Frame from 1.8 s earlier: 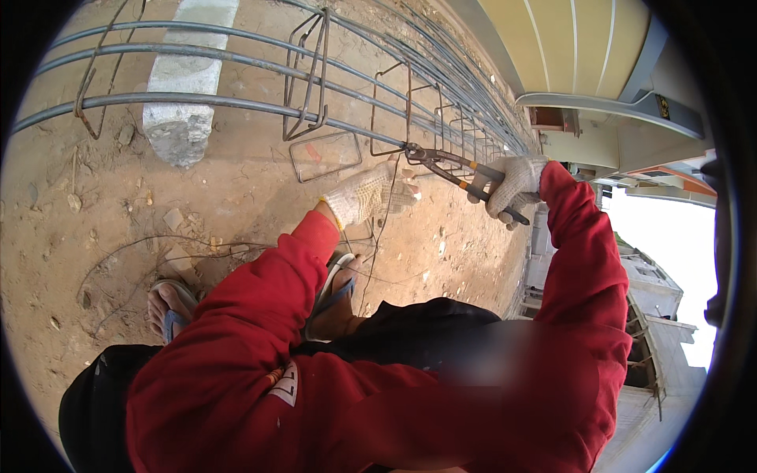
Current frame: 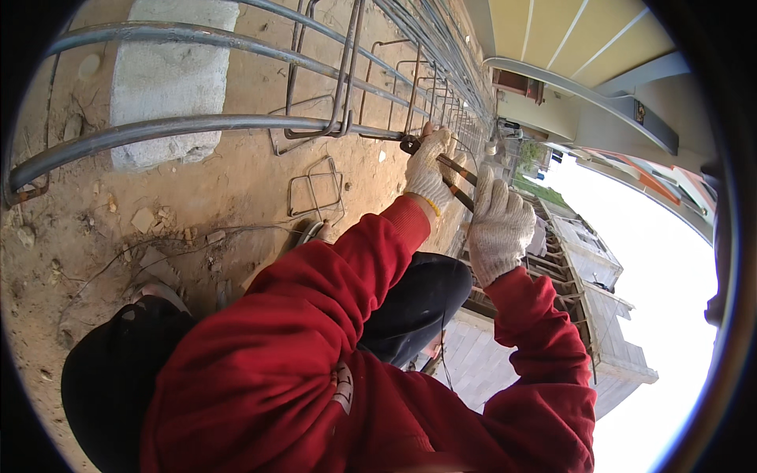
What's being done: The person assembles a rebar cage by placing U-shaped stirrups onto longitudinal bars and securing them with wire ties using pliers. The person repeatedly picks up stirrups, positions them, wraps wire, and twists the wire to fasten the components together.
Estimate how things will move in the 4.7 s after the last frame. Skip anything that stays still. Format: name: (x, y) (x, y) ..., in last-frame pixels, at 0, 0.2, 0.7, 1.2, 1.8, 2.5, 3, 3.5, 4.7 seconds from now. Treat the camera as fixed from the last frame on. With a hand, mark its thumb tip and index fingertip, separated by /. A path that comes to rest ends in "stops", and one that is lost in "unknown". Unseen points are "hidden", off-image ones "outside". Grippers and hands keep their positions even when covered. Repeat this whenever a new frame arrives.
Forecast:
long pliers with orange bands: (452, 176) (449, 176) (450, 190) (448, 197) (428, 213) (371, 205) (394, 234) (459, 285) (429, 262)
rectangular steel stirrup: (317, 65) (317, 65) (317, 65) (317, 65) (317, 65) (317, 65) (317, 65) (317, 65) (221, 20)
long thin tie wire: (445, 343) (464, 343) (606, 263) (453, 334) (502, 245) (340, 238) hidden hidden hidden
left hand: (440, 134)/(434, 124) (436, 142)/(435, 140) (435, 151)/(441, 154) (448, 162)/(446, 164) (437, 179)/(413, 183) (327, 180)/(322, 157) (304, 220)/(273, 223) (343, 258)/(328, 256) outside
right hand: (480, 209)/(491, 168) (480, 200)/(480, 191) (457, 219)/(467, 224) (466, 238)/(462, 254) (437, 238)/(429, 252) (335, 206)/(328, 178) (338, 171)/(340, 156) (340, 234)/(330, 214) (320, 241)/(310, 218)

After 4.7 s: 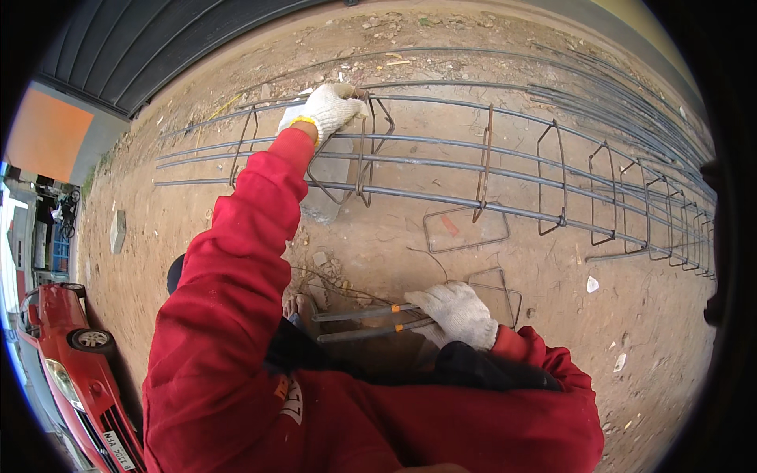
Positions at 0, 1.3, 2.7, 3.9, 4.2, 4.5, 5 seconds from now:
long pliers with orange bands: (396, 318) (392, 322) (351, 282) stops
left hand: (364, 104)/(361, 98) (359, 103)/(357, 99) (328, 184)/(348, 194) (316, 189)/(306, 194) (324, 194)/(317, 212) (328, 199)/(329, 203) (326, 195)/(315, 213)
right hand: (424, 329)/(410, 295) (412, 335)/(405, 301) (401, 161)/(389, 163) (400, 123)/(383, 128) (400, 123)/(390, 129) (395, 124)/(389, 132) (389, 123)/(394, 136)

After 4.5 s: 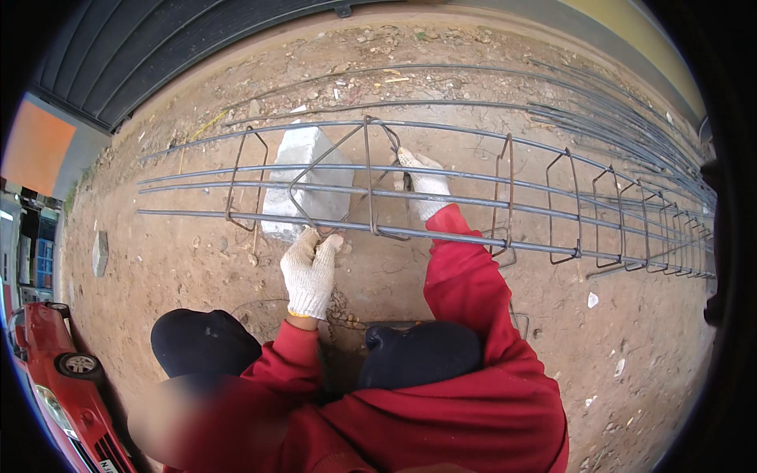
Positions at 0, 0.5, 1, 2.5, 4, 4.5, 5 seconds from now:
long pliers with orange bands: (367, 324) (367, 324) (367, 324) (415, 327) (518, 256) (507, 262) (507, 259)
rectangular steel stirrup: (334, 169) (344, 170) (360, 175) (325, 181) stops
rectangular steel stirrup: (384, 177) (384, 176) (397, 174) (412, 209) (401, 172) (406, 174) (417, 176)
left hand: (339, 236)/(339, 241) (335, 231)/(323, 251) (369, 242)/(345, 260) (410, 300)/(408, 287) (387, 225)/(392, 220) (392, 233)/(390, 221) (408, 221)/(407, 215)
right hand: (403, 149)/(396, 158) (396, 148)/(399, 162) (398, 136)/(390, 150) (460, 351)/(456, 327) (525, 255)/(529, 218) stops

